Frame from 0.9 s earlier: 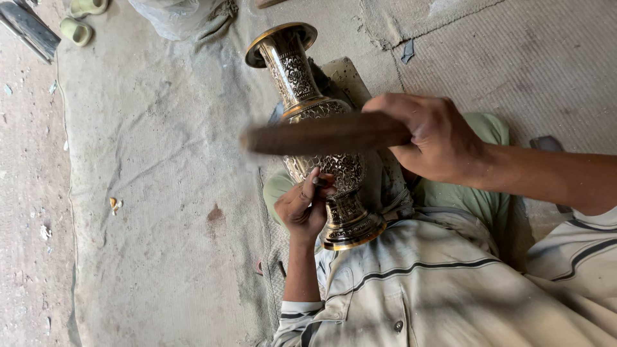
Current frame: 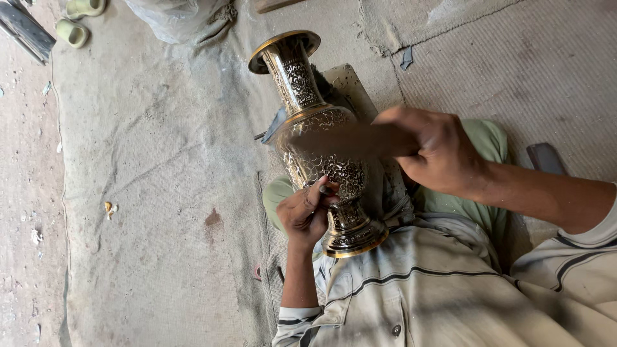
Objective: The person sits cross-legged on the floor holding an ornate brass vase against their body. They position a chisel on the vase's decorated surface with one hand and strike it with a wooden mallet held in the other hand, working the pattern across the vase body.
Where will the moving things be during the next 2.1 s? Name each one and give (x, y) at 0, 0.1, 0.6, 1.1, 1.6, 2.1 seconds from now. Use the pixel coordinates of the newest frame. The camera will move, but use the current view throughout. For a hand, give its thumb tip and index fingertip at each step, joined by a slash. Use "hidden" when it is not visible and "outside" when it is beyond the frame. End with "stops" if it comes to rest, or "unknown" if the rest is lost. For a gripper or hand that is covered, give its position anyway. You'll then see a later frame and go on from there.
wooden mallet stick: (371, 141) (370, 159) (357, 164) (353, 168) (380, 78) (355, 92)
left hand: (323, 195)/(327, 177) (327, 194)/(330, 189) (317, 204)/(323, 199) (309, 204)/(310, 198) (314, 195)/(312, 176) (317, 197)/(317, 180)
right hand: (389, 147)/(377, 130) (396, 146)/(373, 137) (394, 158)/(369, 139) (396, 165)/(375, 144) (380, 144)/(373, 123) (374, 154)/(363, 143)

